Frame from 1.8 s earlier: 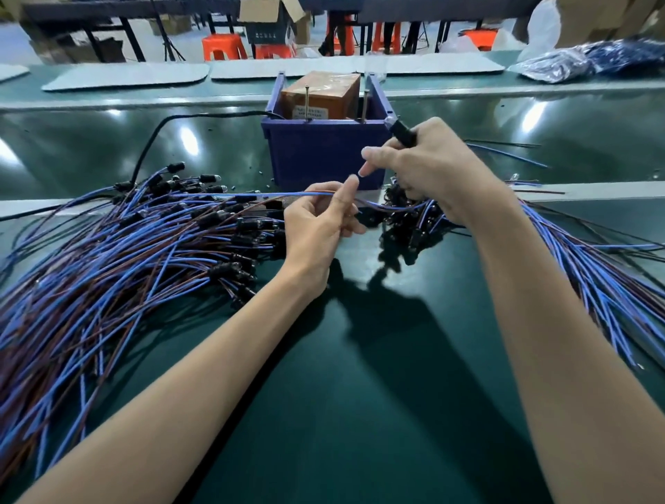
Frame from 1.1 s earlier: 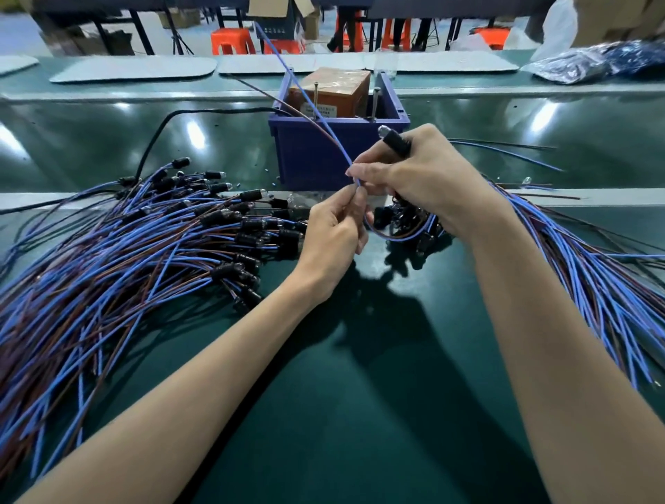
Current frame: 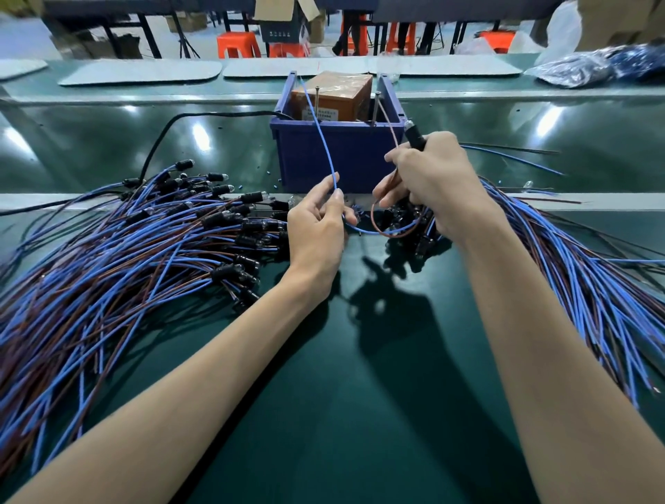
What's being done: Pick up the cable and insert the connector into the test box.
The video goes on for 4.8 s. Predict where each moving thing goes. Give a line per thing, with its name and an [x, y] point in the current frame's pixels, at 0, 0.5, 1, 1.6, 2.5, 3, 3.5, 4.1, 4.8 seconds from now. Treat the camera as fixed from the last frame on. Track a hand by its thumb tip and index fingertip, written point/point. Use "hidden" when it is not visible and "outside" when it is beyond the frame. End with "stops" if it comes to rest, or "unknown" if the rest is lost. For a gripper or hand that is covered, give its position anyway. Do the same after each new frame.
blue and brown cable with black lamp connector: [384, 233] [388, 238] [396, 247] [395, 253] [395, 256] [395, 257] [395, 260] [395, 263] [395, 268]
left hand: [335, 190]/[337, 171] [340, 198]/[345, 180] [348, 206]/[361, 191] [356, 216]/[372, 211] [361, 213]/[382, 220] [365, 214]/[379, 226] [365, 215]/[385, 225] [373, 213]/[392, 230] [353, 198]/[381, 226]
right hand: [395, 160]/[384, 167] [382, 163]/[375, 167] [368, 159]/[363, 175] [357, 163]/[340, 174] [355, 166]/[333, 177] [357, 166]/[336, 178] [353, 167]/[331, 179] [348, 171]/[326, 184] [341, 173]/[331, 199]

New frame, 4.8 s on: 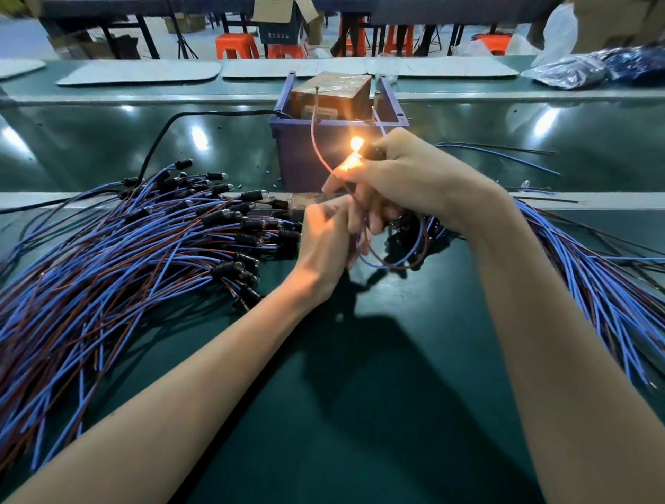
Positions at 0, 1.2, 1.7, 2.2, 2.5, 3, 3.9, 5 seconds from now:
blue and brown cable with black lamp connector: [395, 265] [446, 186] hidden hidden hidden hidden hidden hidden
blue and brown cable with black lamp connector: hidden hidden hidden [264, 140] [349, 220] [383, 209] [390, 257] [426, 227]
left hand: [353, 196]/[381, 224] [385, 208]/[406, 238] unknown
right hand: [341, 171]/[331, 197] [441, 192]/[408, 170] [242, 255]/[248, 250] [354, 99]/[352, 93] [423, 73]/[424, 96] [425, 131]/[427, 150] [369, 142]/[364, 168] [411, 145]/[399, 146]

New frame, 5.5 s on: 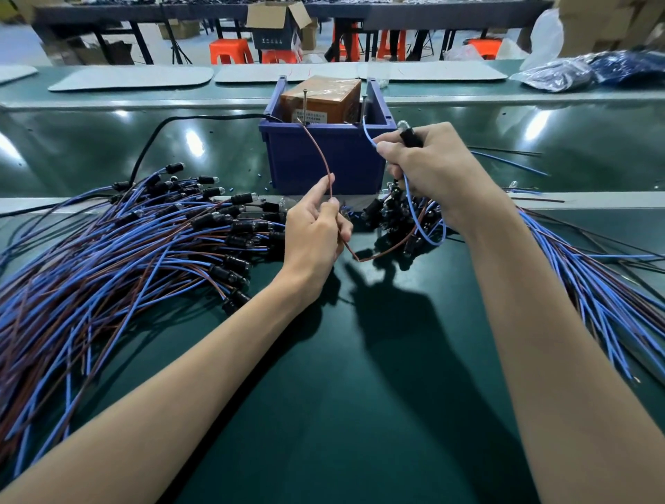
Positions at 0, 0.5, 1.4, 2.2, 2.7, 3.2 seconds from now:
blue and brown cable with black lamp connector: [418, 229] [417, 227] [418, 226] [419, 224] [414, 270] [447, 237]
left hand: [330, 199]/[332, 172] [334, 202]/[338, 174] [329, 202]/[339, 177] [308, 189]/[323, 182] [327, 210]/[352, 187] [368, 215]/[384, 247]
right hand: [380, 143]/[372, 154] [380, 144]/[366, 145] [373, 143]/[358, 144] [361, 159]/[350, 168] [393, 134]/[409, 185] [475, 135]/[492, 136]

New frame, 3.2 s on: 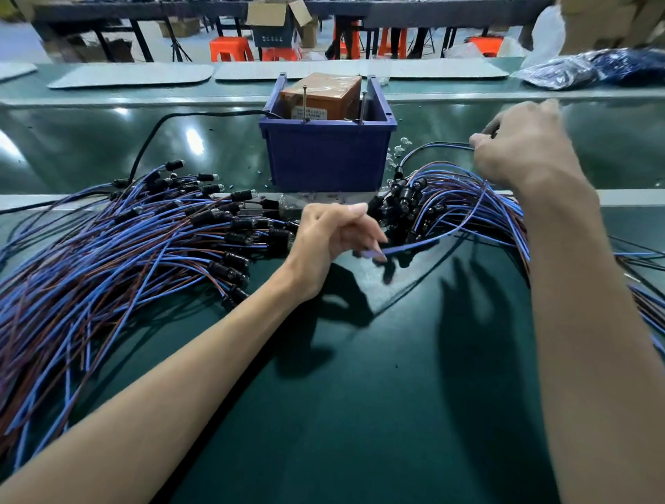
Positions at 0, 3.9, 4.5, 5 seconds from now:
blue and brown cable with black lamp connector: hidden [271, 221] [272, 223] [288, 237]
right hand: [476, 132]/[492, 133] [310, 132]/[319, 158] [301, 140]/[301, 155] [324, 140]/[325, 163]

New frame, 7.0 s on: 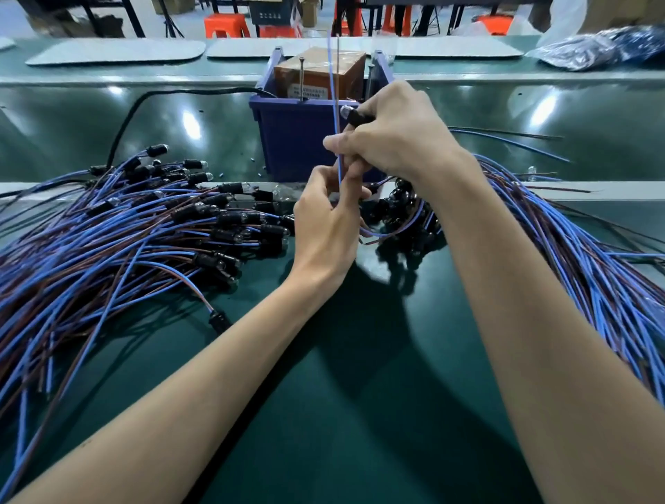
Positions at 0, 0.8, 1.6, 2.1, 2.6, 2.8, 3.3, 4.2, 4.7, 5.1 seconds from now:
left hand: [354, 157]/[357, 185] [322, 181]/[330, 164] [304, 204]/[302, 157] [302, 211]/[288, 162] [298, 213]/[275, 163] [291, 207]/[268, 165] [283, 207]/[257, 167] [281, 193]/[258, 143] [310, 204]/[296, 149] [315, 205]/[313, 151]
right hand: [328, 141]/[344, 154] [365, 137]/[353, 141] [394, 133]/[384, 126] [375, 140]/[361, 151] [363, 146]/[350, 158] [364, 146]/[350, 158] [364, 147]/[351, 159] [401, 139]/[389, 152] [403, 138]/[390, 151] [421, 128]/[403, 142]

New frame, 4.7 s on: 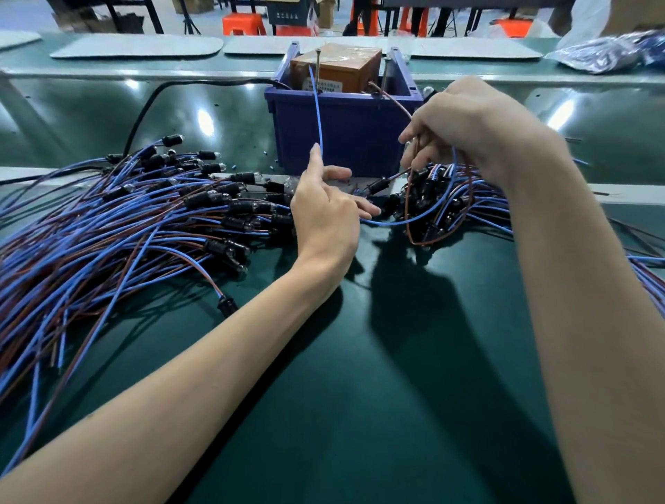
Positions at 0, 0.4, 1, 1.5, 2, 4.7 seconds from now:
blue and brown cable with black lamp connector: [405, 220] [408, 220] [414, 220] [414, 222] [420, 257] hidden
left hand: [321, 196]/[309, 142] [326, 198]/[326, 144] [338, 201]/[341, 148] [341, 195]/[341, 142] [346, 182]/[322, 134] [378, 184]/[389, 203]
right hand: [417, 132]/[404, 145] [435, 123]/[417, 136] [449, 116]/[429, 129] [443, 115]/[428, 133] [402, 124]/[424, 161] [485, 35]/[411, 88]

